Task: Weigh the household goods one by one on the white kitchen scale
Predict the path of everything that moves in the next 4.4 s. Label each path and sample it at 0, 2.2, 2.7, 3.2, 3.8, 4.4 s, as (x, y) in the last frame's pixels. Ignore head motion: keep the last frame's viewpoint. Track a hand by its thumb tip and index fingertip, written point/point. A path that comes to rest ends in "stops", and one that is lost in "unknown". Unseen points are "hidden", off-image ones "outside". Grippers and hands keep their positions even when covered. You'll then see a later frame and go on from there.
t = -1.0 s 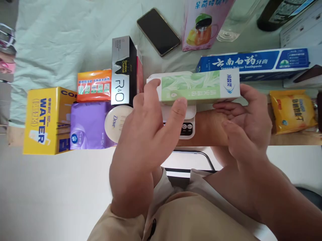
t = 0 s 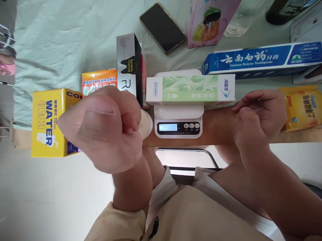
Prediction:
green and white toothpaste box: (191, 89) hidden (116, 58) stops
right hand: (237, 111)/(242, 99) (193, 127)/(194, 89) (197, 126)/(200, 93) (194, 125)/(198, 94) (189, 131)/(198, 92) (190, 128)/(200, 95)

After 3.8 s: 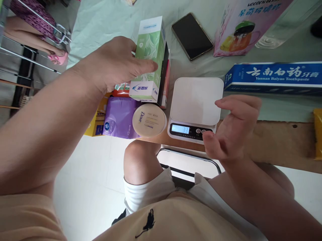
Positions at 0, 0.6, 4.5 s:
green and white toothpaste box: (148, 60) (149, 61) (180, 71)
blue Yunnan Baiyao toothpaste box: (276, 77) (276, 77) (251, 104)
left hand: (155, 68)/(137, 71) (156, 70)/(141, 72) (215, 105)/(200, 81)
right hand: (202, 134)/(218, 101) (203, 132)/(219, 104) (295, 106)/(290, 100)

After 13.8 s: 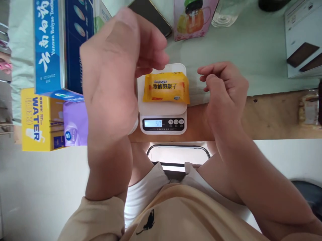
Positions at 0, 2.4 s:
yellow soap packet: (166, 88) (136, 56)
right hand: (208, 80)/(197, 78) (153, 68)/(150, 53)

